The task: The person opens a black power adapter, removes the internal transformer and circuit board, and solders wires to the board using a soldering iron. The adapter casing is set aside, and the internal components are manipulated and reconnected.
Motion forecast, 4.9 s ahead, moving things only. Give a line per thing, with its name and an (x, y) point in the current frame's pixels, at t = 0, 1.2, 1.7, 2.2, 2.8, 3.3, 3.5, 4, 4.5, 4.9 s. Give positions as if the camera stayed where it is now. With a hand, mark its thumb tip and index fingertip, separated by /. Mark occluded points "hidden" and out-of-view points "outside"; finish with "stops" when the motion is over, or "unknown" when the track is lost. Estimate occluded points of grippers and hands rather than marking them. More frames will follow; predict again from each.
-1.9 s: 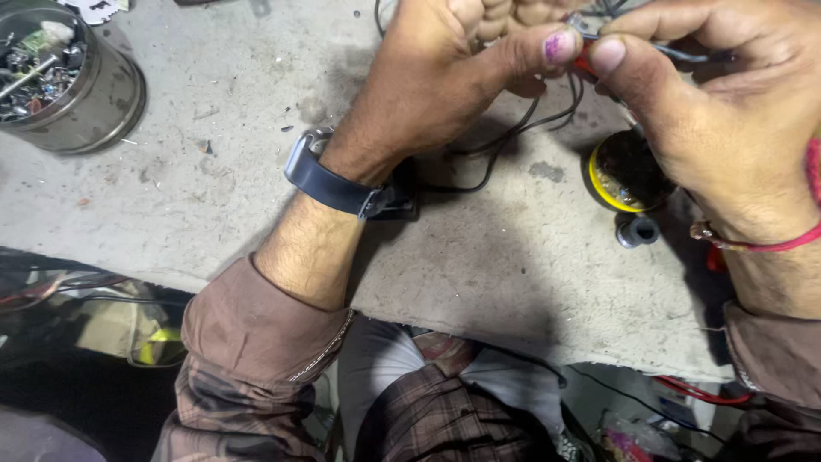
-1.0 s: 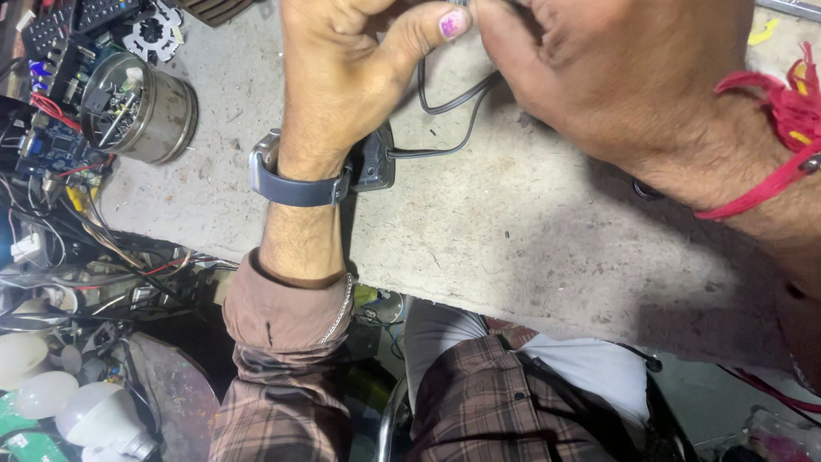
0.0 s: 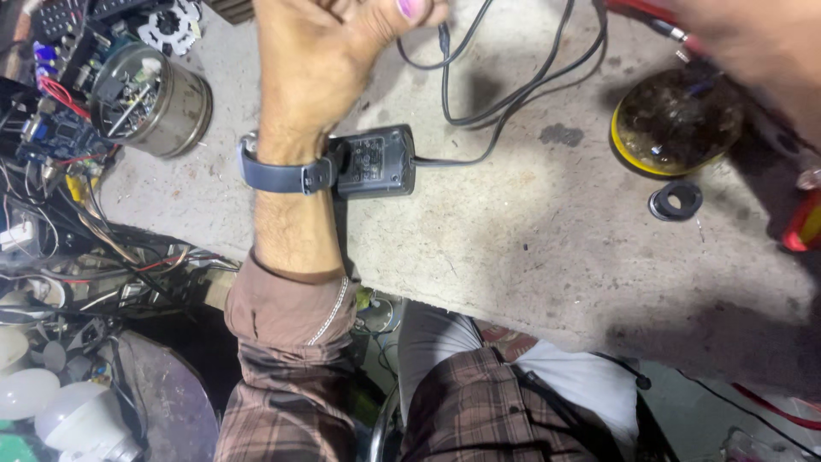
small black connector plug: hidden (479, 18) (477, 23) (496, 33) (488, 7) (485, 21) (487, 27) (477, 9) (482, 9) (472, 23)
thin metal tweezers: hidden (582, 20) (568, 34) (574, 39) outside (595, 12) (592, 19) outside outside outside
red-handled wire cutters: (648, 13) outside stops
left hand: (404, 4)/outside (458, 34)/outside (459, 31)/outside (474, 48)/outside (463, 33)/outside (451, 46)/(450, 12) (458, 53)/(457, 19) (453, 62)/outside (452, 56)/outside (454, 66)/outside
right hand: (568, 1)/(573, 5) (515, 12)/(534, 13) (501, 26)/(511, 21) (496, 17)/(500, 5) (510, 16)/outside (505, 22)/(504, 11) (504, 30)/(504, 12) (508, 6)/(501, 1) (511, 8)/(499, 16) (507, 6)/(497, 34)

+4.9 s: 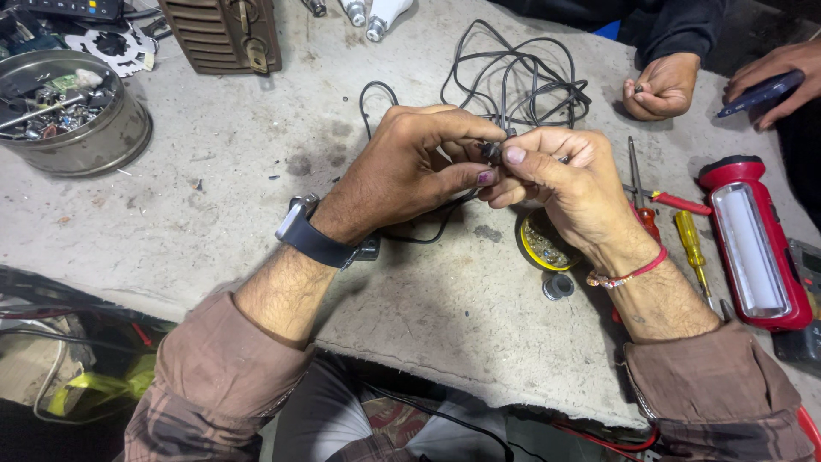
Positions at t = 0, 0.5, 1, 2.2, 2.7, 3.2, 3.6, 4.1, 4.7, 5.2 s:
black power adapter with circuit board: (367, 249) (367, 249) (367, 249) (367, 249) (367, 249) (367, 249) (367, 249) (367, 249) (335, 244) (342, 256)
red-handled screwdriver: (521, 147) (521, 147) (521, 147) (521, 147) (521, 147) (521, 147) (521, 147) (540, 166) (524, 156) (436, 141)
small black connector plug: (490, 151) (483, 154) (435, 148) hidden (304, 160) stops
thin metal tweezers: (559, 158) (541, 172) (560, 159) hidden hidden hidden hidden hidden hidden hidden
left hand: (492, 174)/(505, 136) (479, 168)/(479, 153) (431, 152)/(446, 140) (329, 171)/(329, 151) (292, 131)/(295, 120) (256, 179)/(260, 174) (306, 219)/(293, 207) (276, 221)/(269, 175) (352, 286)/(310, 176) (366, 304)/(326, 194)
right hand: (517, 149)/(502, 162) (495, 165)/(489, 170) (559, 162)/(554, 149) (698, 191)/(697, 179) (755, 260)/(757, 249) (706, 216)/(724, 203) (680, 211)/(681, 202) (573, 197)/(588, 189) (592, 136)/(567, 151) (449, 163)/(478, 138)

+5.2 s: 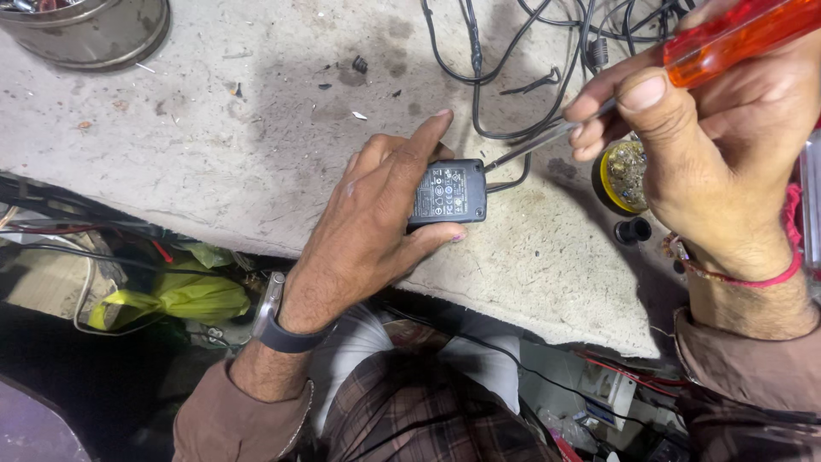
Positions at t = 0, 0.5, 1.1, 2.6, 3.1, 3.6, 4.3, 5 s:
black power adapter with circuit board: (443, 191) (447, 191) (449, 199) (469, 217) (475, 217) (462, 220) stops
red-handled screwdriver: (706, 49) (663, 76) (707, 105) (698, 135) (692, 115) stops
red-handled screwdriver: (760, 192) (760, 192) hidden hidden (787, 159) (777, 161) (738, 170) (746, 173)
left hand: (465, 246)/(444, 114) (467, 245)/(444, 116) (490, 241)/(476, 115) (499, 264)/(511, 149) (505, 264)/(520, 146) (482, 278)/(485, 192) (465, 274)/(477, 197) (467, 274)/(481, 195)
right hand: (641, 83)/(670, 50) (583, 126)/(625, 84) outside/(789, 84) (727, 192)/(744, 187) (782, 168)/(809, 163) outside/(775, 239) (798, 217)/(720, 172) (818, 204)/(727, 153)

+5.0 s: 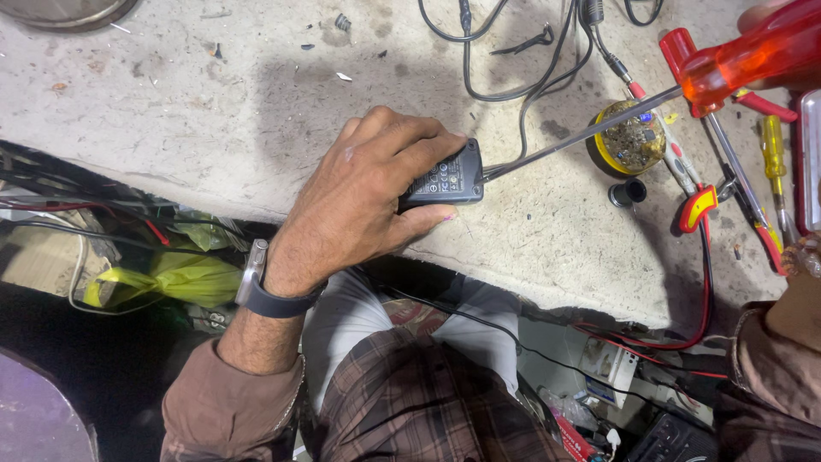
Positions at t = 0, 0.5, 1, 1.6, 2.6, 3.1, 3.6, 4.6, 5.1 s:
black power adapter with circuit board: (444, 176) (446, 173) (455, 177) (485, 204) (497, 210) (472, 192) (465, 205) (478, 192) hidden
red-handled screwdriver: (725, 71) (710, 87) (716, 116) (675, 81) (643, 23) (626, 50) (675, 52) (623, 3) outside
left hand: (450, 228)/(461, 143) (453, 225)/(460, 140) (470, 224)/(471, 138) (536, 189)/(540, 186) (526, 195)/(528, 156) (535, 197)/(508, 182) (476, 124)/(501, 110) (515, 120)/(509, 132) (516, 117)/(511, 124)
right hand: (806, 108)/(711, 68) outside/(707, 72) outside/(688, 78) (755, 71)/(677, 35) (572, 137)/(562, 82) (539, 176)/(541, 113) (623, 88)/(638, 52) (547, 51)/(580, 27) (560, 45)/(589, 50)

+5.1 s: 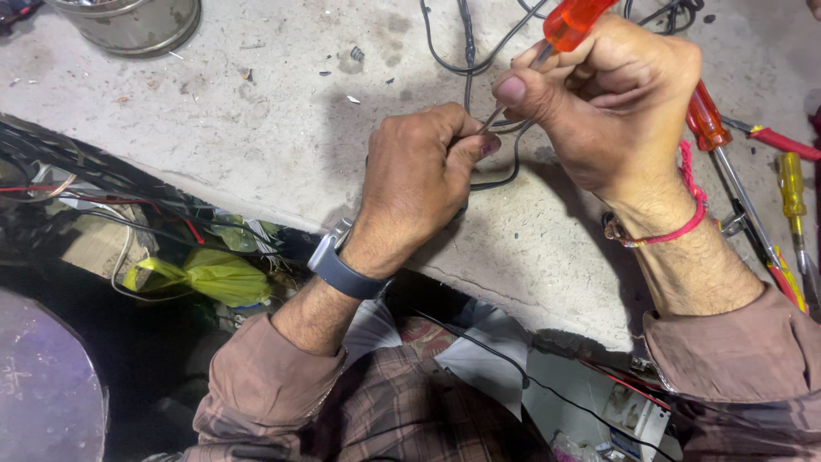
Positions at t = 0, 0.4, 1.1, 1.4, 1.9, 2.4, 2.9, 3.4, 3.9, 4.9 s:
black power adapter with circuit board: hidden hidden (454, 208) (453, 210) (452, 202) (431, 205) (427, 198) (456, 176) (430, 161) (415, 172)
red-handled screwdriver: (571, 23) (514, 78) (546, 56) (558, 48) (522, 32) (526, 30) (571, 61) (657, 98) stops
left hand: (483, 137)/(480, 144) (491, 139)/(470, 147) (473, 135)/(472, 140) (496, 149)/(464, 140) (493, 154)/(458, 134) (468, 150)/(448, 80) (435, 248)/(417, 123) (457, 217)/(436, 145) (450, 212)/(439, 117) (452, 220)/(426, 112)
right hand: (502, 74)/(530, 79) (587, 89)/(585, 66) unknown

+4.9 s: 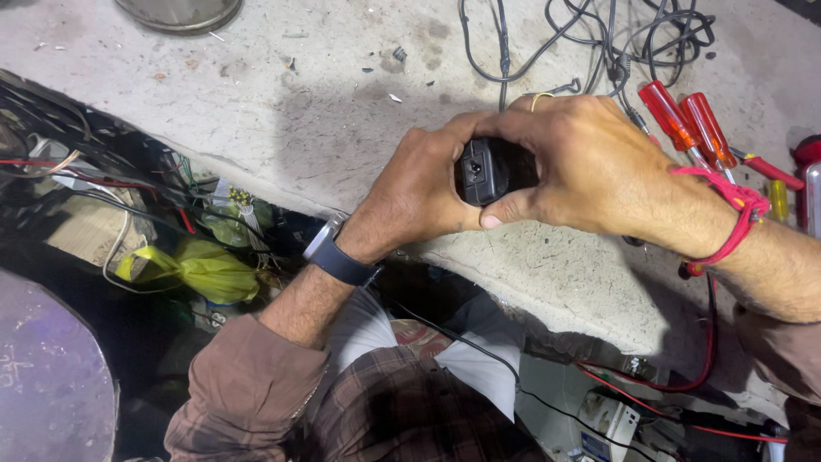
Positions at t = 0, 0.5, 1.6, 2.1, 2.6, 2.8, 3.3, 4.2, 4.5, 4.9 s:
black power adapter with circuit board: (485, 171) (496, 173) (522, 194) (507, 194) (508, 179) (511, 177) (530, 183) (561, 160) (593, 174) (594, 190)
black adapter cover: hidden (541, 134) (444, 62) outside (392, 21) (414, 13) stops
left hand: (509, 220)/(491, 114) (498, 216)/(500, 128) (507, 230)/(517, 159) (492, 230)/(503, 161) (491, 213)/(511, 153) (493, 209)/(515, 149) (502, 217)/(531, 152) (559, 198)/(549, 123) (580, 212)/(567, 139) (571, 228)/(573, 157)
right hand: (489, 233)/(483, 131) (524, 190)/(521, 95) (505, 115)/(527, 48) (406, 24)/outside (423, 38)/(423, 33) (566, 166)/(568, 143) (564, 223)/(582, 172) (576, 201)/(654, 119) (586, 222)/(594, 126) (581, 237)/(579, 142)

